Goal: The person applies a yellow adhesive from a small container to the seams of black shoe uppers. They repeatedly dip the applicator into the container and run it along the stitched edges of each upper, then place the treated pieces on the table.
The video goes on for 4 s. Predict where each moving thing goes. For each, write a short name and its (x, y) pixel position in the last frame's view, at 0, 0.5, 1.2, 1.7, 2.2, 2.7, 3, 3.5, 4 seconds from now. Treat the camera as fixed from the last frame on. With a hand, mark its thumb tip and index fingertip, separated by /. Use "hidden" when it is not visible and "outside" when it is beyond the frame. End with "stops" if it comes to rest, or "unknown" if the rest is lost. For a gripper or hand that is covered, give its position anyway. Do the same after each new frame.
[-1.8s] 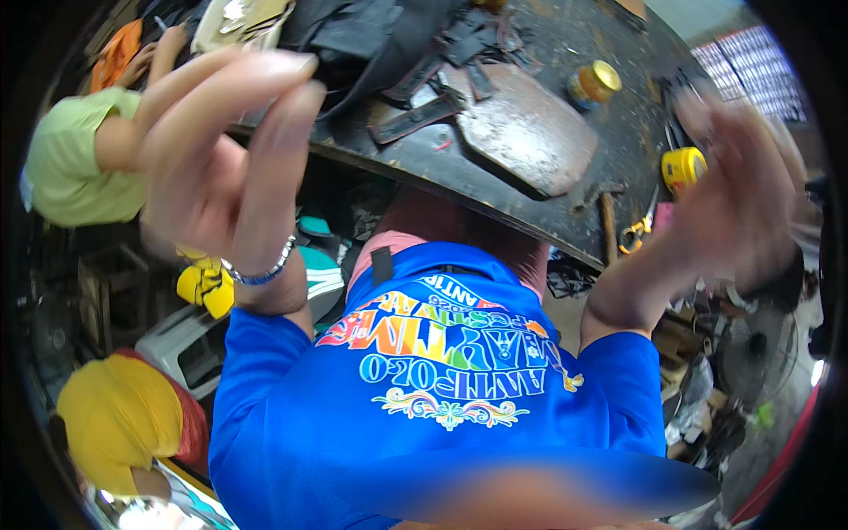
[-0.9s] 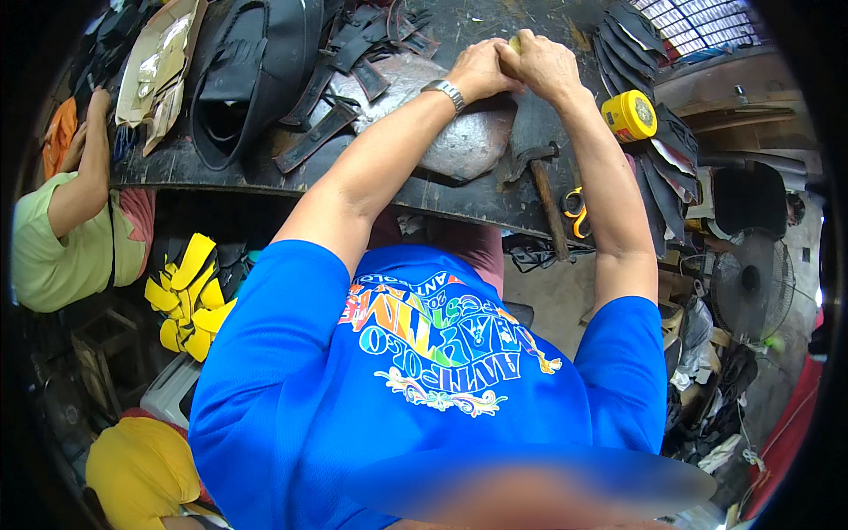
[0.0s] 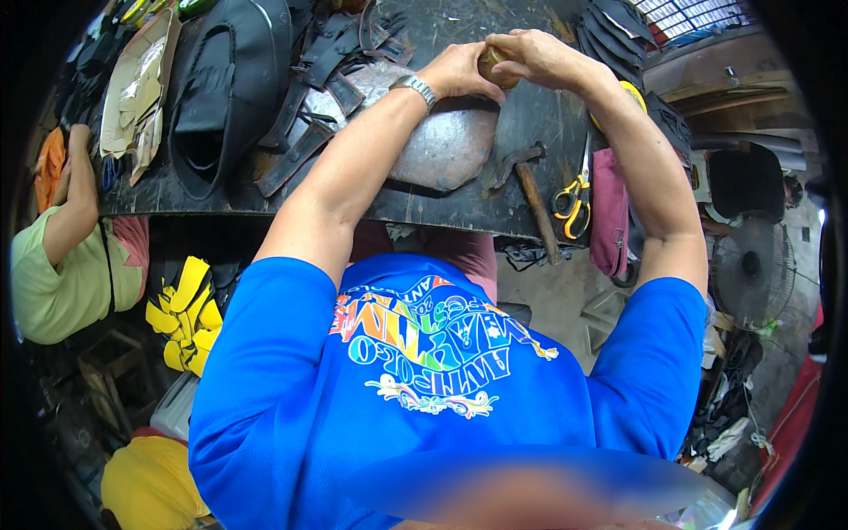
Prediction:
small jar of yellow adhesive: (498, 69) (501, 72) (508, 76) (509, 73) (514, 84) stops
small yellow jar lid: (494, 57) (506, 55) (558, 32) (553, 126) (549, 133) stops
black fringed shoe upper: (219, 113) (219, 113) (219, 113) (219, 113) (230, 96) (208, 66) (282, 36) (419, 106) (425, 105)
black leather strip: (294, 159) (294, 159) (294, 159) (294, 159) (294, 159) (311, 150) (315, 126) (316, 132) (294, 137)
left hand: (502, 101)/(492, 57) (508, 103)/(497, 61) (505, 109)/(511, 63) (512, 110)/(509, 49) (324, 202)/(322, 190) (314, 165)/(305, 139) (308, 139)/(304, 120) (306, 141)/(305, 134) (369, 131)/(365, 99)
right hand: (491, 67)/(490, 44) (499, 69)/(501, 43) (566, 48)/(531, 17) (557, 135)/(550, 85) (260, 146)/(228, 144) (233, 101)/(194, 109) (312, 98)/(292, 79) (402, 97)/(416, 73) (401, 85)/(413, 58)

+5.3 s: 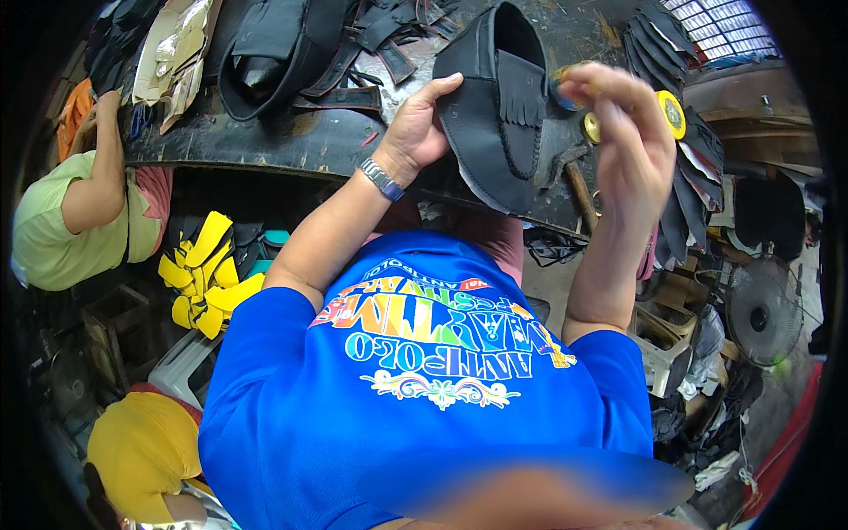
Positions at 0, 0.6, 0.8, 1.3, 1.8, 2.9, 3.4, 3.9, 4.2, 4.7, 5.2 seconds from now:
black fringed shoe upper: (493, 109) (496, 113) (499, 112) (499, 116) (483, 134) (510, 140) (509, 143) (510, 148) (508, 158) (504, 161) (509, 93)
left hand: (451, 75)/(476, 75) (457, 80)/(486, 82) (463, 82)/(486, 82) (462, 77)/(493, 84) (434, 78)/(476, 87) (476, 86)/(510, 95) (478, 90)/(512, 103) (486, 95)/(517, 104) (485, 94)/(515, 103) (484, 89)/(511, 102) (498, 119)/(520, 102)
right hand: (606, 108)/(588, 85) (579, 468)/(526, 462) (591, 468)/(539, 456) (594, 471)/(532, 445) (614, 71)/(601, 71) (596, 142)/(585, 119) (548, 136)/(526, 117) (543, 153)/(521, 116) (546, 162)/(519, 126) (538, 158)/(513, 145) (575, 98)/(635, 27)

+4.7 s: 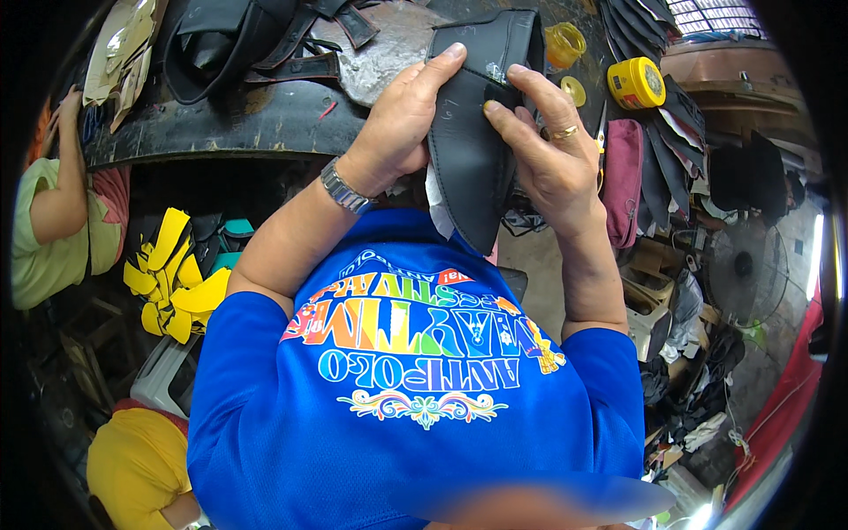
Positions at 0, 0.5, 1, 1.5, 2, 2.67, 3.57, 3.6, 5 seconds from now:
black fringed shoe upper: (477, 126) (482, 54) (435, 84) (459, 80) (465, 82) (471, 92) (470, 97) stops
left hand: (456, 47)/(486, 61) (473, 77)/(496, 61) (395, 69)/(427, 60) (406, 47)/(453, 56) (425, 64)/(460, 69) (437, 74)/(469, 79) stops
right hand: (516, 120)/(490, 106) (564, 53)/outside (594, 83)/(594, 38) (562, 22)/(559, 25) (588, 69)/(576, 52) (540, 80)/(515, 55) (527, 67)/(510, 44) (527, 67)/(510, 44) (517, 88)/(492, 72)

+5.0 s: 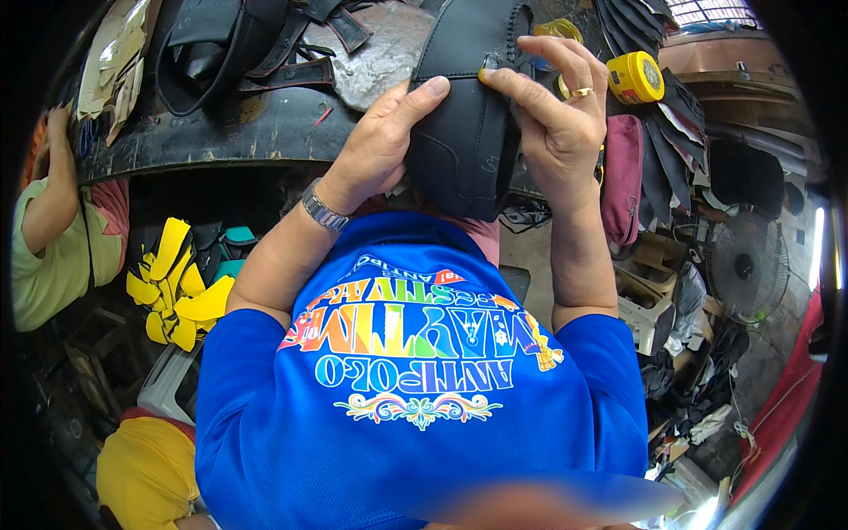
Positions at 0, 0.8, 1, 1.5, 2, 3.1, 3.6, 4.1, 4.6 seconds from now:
black fringed shoe upper: (466, 103) (467, 103) (462, 89) (454, 97) (571, 12) outside stops
black shoe upper with plain flap: (212, 48) (212, 48) (212, 48) (212, 48) (212, 48) (155, 28) outside (441, 106) (445, 114)
left hand: (437, 80)/(465, 86) (438, 79)/(466, 88) (422, 68)/(454, 74) (388, 45)/(430, 64) (362, 23)/(436, 34) (420, 130)/(425, 114) (365, 90)/(352, 35) (383, 56)/(415, 50) (392, 60)/(438, 66)
right hand: (516, 89)/(490, 74) (531, 83)/(501, 76) (592, 75)/(576, 44) (524, 153)/(507, 119) unknown

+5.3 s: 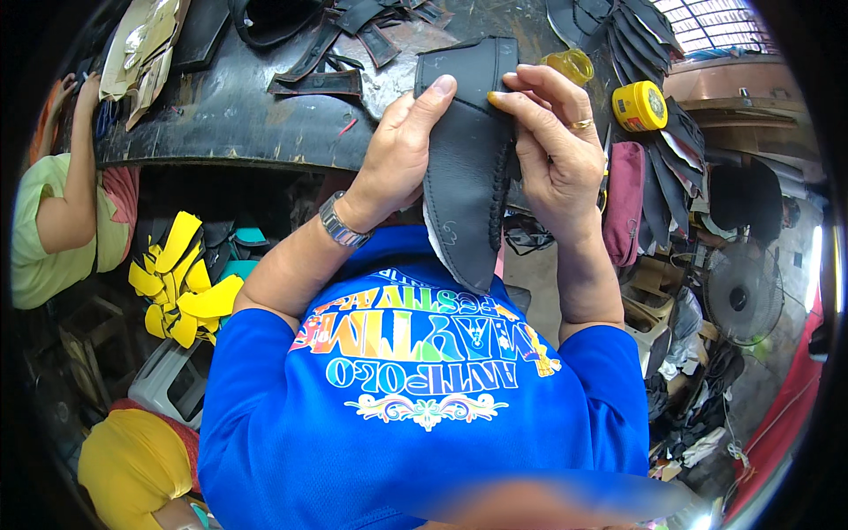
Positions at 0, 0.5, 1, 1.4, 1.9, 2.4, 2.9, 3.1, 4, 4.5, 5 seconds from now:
black shoe upper with plain flap: (469, 159) (464, 162) (459, 174) (457, 178) (478, 114) (453, 125) (475, 140) (477, 142) (477, 151) stops
left hand: (439, 76)/(479, 94) (441, 79)/(475, 95) (440, 82)/(466, 89) (440, 89)/(463, 89) (479, 128)/(493, 103) (398, 86)/(431, 88) (430, 99)/(464, 110) (433, 108)/(468, 117) (439, 130)/(468, 131) (438, 128)/(469, 129) (440, 123)/(469, 130)
right hand: (517, 117)/(492, 96) (517, 125)/(486, 100) (510, 146)/(478, 132) (513, 146)/(481, 142) (567, 83)/(619, 7) (553, 135)/(573, 63) (599, 71)/(586, 61) (587, 108)/(568, 86) (535, 140)/(516, 113) (531, 136)/(514, 113) (518, 156)/(504, 123)

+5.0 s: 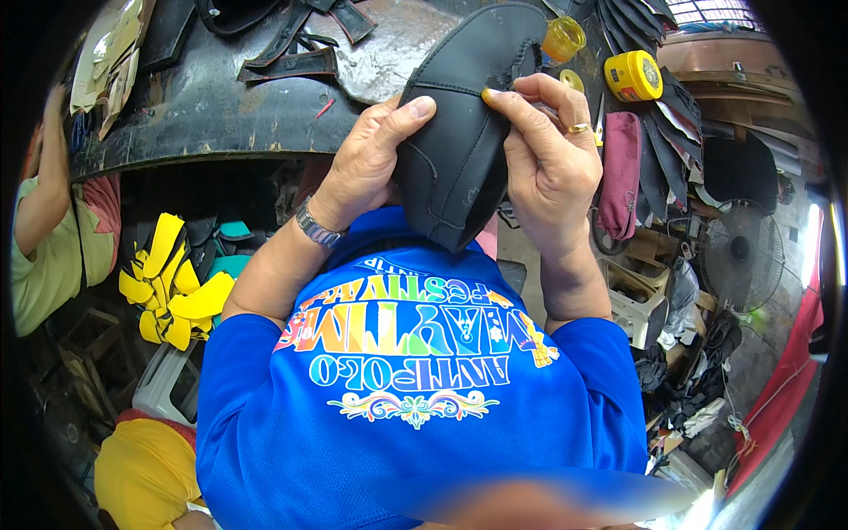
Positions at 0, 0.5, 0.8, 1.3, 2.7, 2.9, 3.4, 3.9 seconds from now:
black shoe upper with plain flap: (461, 125) (461, 125) (449, 108) (509, 14) outside stops
black fringed shoe upper: (238, 12) (238, 12) (238, 12) (238, 12) (238, 12) (238, 12) outside (150, 26)
left hand: (423, 97)/(455, 103) (421, 94)/(454, 103) (384, 72)/(427, 80) (345, 5)/(427, 11) (373, 78)/(381, 64) (241, 27)/(200, 17) (180, 19)/(173, 10) (127, 37)/(125, 42)
right hand: (510, 129)/(493, 94) (503, 122)/(485, 104) (567, 124)/(581, 67) (590, 101)/(627, 39) outside outside outside outside

